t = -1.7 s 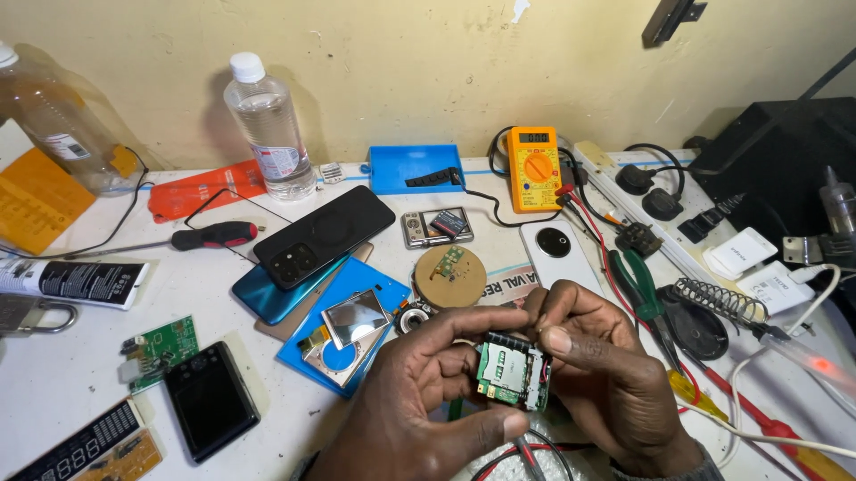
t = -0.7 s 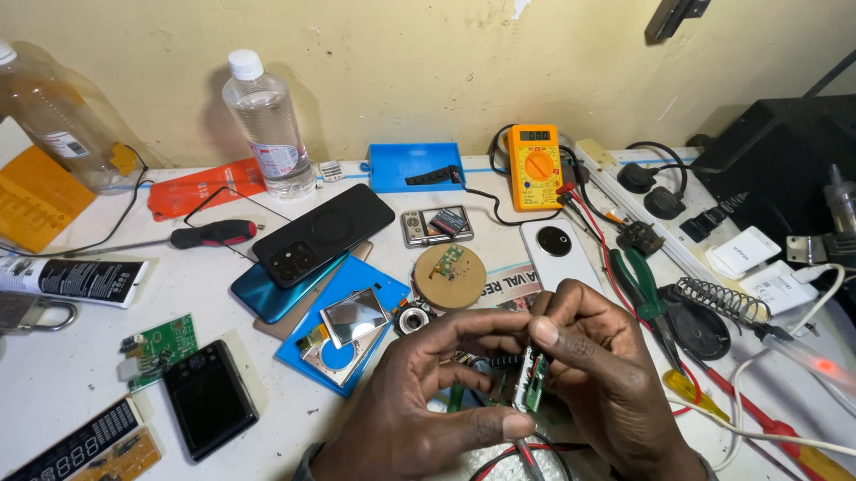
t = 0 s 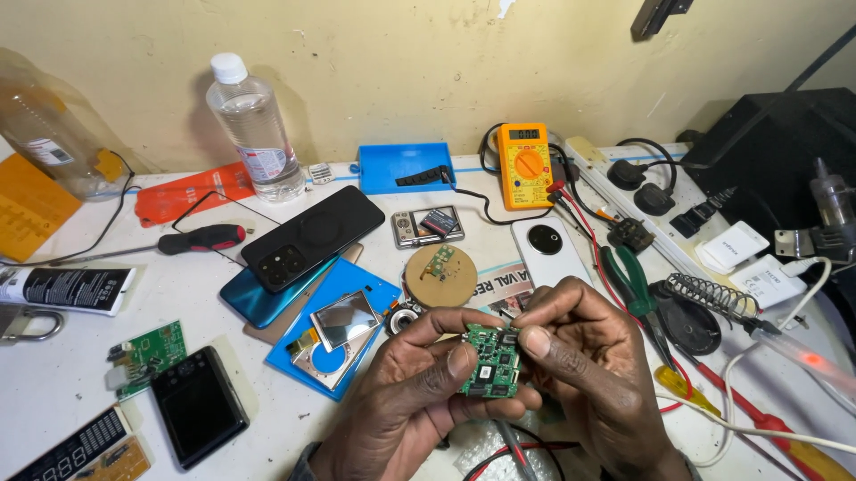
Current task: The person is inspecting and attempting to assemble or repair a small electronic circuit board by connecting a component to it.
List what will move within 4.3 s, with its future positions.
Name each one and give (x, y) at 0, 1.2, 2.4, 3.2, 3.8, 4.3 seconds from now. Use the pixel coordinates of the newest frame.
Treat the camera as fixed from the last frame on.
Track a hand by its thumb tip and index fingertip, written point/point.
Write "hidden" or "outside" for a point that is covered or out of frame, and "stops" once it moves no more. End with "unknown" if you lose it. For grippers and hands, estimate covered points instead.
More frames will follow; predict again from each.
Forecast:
small green circuit board with card slot: (491, 362) (499, 367) (468, 343) (472, 367) (476, 378) (483, 374)
left hand: (468, 349)/(496, 325) (461, 347)/(481, 328) (500, 346)/(452, 291) (508, 357)/(453, 308) (513, 368)/(448, 327) (516, 386)/(459, 338)
right hand: (535, 332)/(530, 330) (549, 336)/(541, 333) (521, 342)/(509, 313) (515, 345)/(504, 327) (525, 356)/(517, 339) (533, 365)/(521, 347)

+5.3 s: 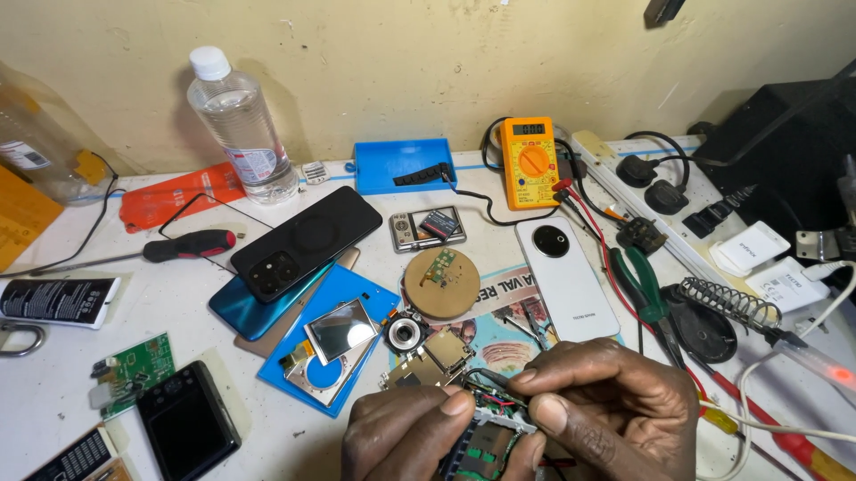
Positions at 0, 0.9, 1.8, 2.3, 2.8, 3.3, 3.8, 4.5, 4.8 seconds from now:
small green circuit board with card slot: (488, 430) (493, 421) (489, 428) (489, 428) (491, 428) (489, 424) (486, 406) (489, 398) (499, 396)
left hand: (530, 431)/(459, 388) (530, 433)/(460, 389) (527, 426)/(459, 386) (532, 428)/(460, 386) (531, 425)/(463, 391) (538, 428)/(461, 372) (535, 412)/(462, 348) (460, 361)/(461, 340) (456, 358)/(465, 345)
right hand: (538, 404)/(528, 381) (555, 419)/(539, 392) (542, 405)/(529, 383) (544, 406)/(534, 383) (545, 408)/(535, 387) (541, 396)/(532, 375) (537, 386)/(526, 365) (531, 364)/(509, 350) (527, 354)/(507, 347)

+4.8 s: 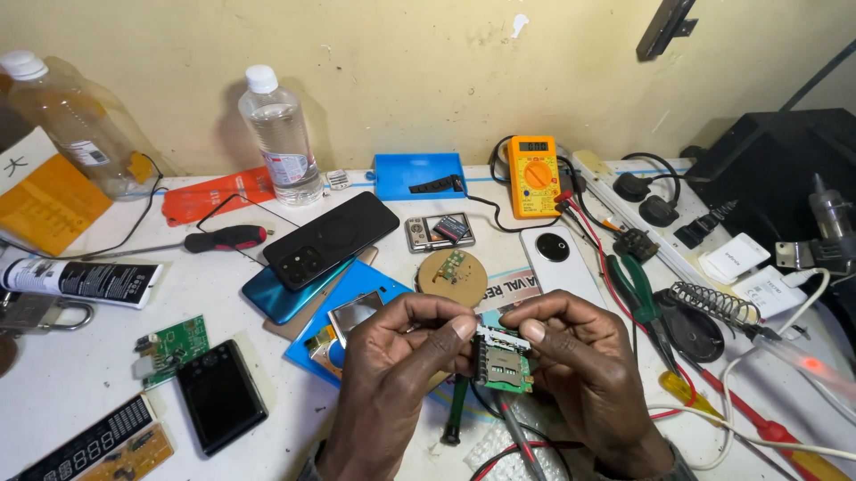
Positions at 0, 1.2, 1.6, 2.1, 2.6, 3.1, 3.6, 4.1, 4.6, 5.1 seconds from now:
small green circuit board with card slot: (503, 359) (499, 353) (504, 348) (508, 351) (500, 356) (495, 349) (488, 348) (490, 348) (494, 364) (487, 325)
left hand: (468, 321)/(474, 315) (475, 332)/(485, 308) (476, 332)/(485, 304) (480, 332)/(492, 309) (475, 327)/(481, 318) (463, 327)/(466, 313) (458, 328)/(468, 312) (458, 328)/(467, 311) (473, 341)/(477, 337) (465, 325)/(460, 301)
right hand: (528, 326)/(511, 322) (509, 337)/(502, 324) (511, 335)/(498, 323) (511, 337)/(505, 322) (502, 338)/(497, 324) (517, 318)/(495, 305) (509, 324)/(498, 315) (506, 318)/(497, 320) (500, 328)/(501, 329) (499, 339)/(487, 305)

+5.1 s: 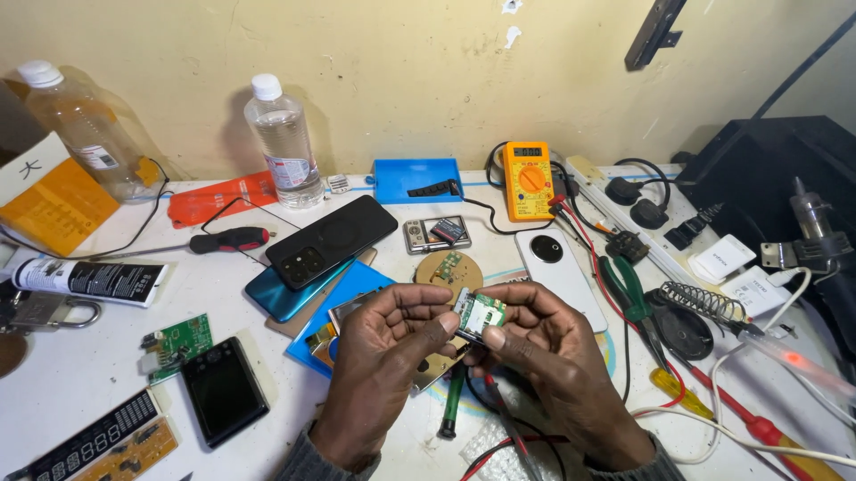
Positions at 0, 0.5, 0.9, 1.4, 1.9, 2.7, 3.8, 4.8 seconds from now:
small green circuit board with card slot: (479, 318) (484, 318) (483, 317) (482, 321) (484, 322) (477, 323) (496, 322) (488, 321)
left hand: (458, 318)/(453, 296) (462, 318)/(462, 293) (459, 318)/(462, 294) (463, 325)/(467, 297) (466, 325)/(471, 283) (465, 327)/(462, 291) (477, 336)/(475, 297) (468, 329)/(464, 288)
right hand: (490, 331)/(480, 300) (502, 327)/(485, 299) (500, 328)/(484, 299) (501, 328)/(481, 298) (503, 323)/(490, 305) (495, 330)/(488, 313) (532, 334)/(518, 303) (512, 337)/(504, 308)

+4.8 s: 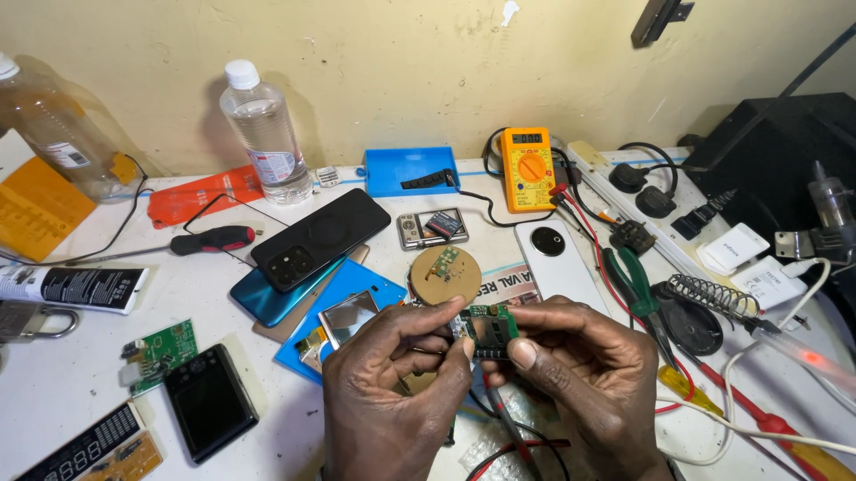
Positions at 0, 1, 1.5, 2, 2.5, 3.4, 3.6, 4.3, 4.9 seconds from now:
small green circuit board with card slot: (487, 331) (503, 333) (475, 313) (480, 314) (486, 317) (482, 318) (480, 319) (455, 332) (444, 331)
left hand: (464, 340)/(460, 295) (476, 328)/(478, 334) (468, 332)/(454, 265) (475, 342)/(458, 273) (485, 352)/(459, 272) (488, 349)/(445, 282) (488, 350)/(443, 287) (479, 336)/(405, 326) (468, 330)/(415, 296)
right hand: (513, 349)/(504, 316) (522, 320)/(526, 292) (508, 356)/(510, 332) (501, 354)/(517, 333) (501, 360)/(518, 335) (496, 355)/(522, 336) (497, 350)/(519, 336) (483, 364)/(505, 334) (482, 358)/(484, 339)

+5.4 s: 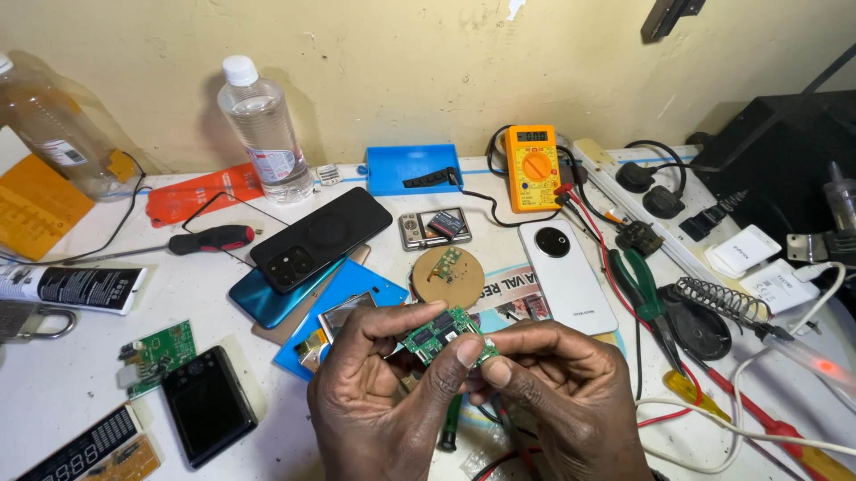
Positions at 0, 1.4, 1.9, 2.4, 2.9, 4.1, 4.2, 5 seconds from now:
small green circuit board with card slot: (447, 338) (506, 310) (505, 307) (501, 316) (516, 336) (503, 373) stops
left hand: (472, 340)/(438, 309) (498, 358)/(478, 340) (495, 354)/(474, 338) (488, 357)/(456, 339) (498, 368)/(470, 343) (467, 357)/(464, 348) (470, 358)/(471, 346) (468, 360)/(473, 338)
right hand: (488, 366)/(481, 348) (554, 324)/(542, 337) (548, 328)/(536, 343) (531, 342)/(527, 362) (542, 363)/(535, 329) (517, 362)/(520, 366) (534, 375)/(524, 365) (521, 389)/(509, 373)

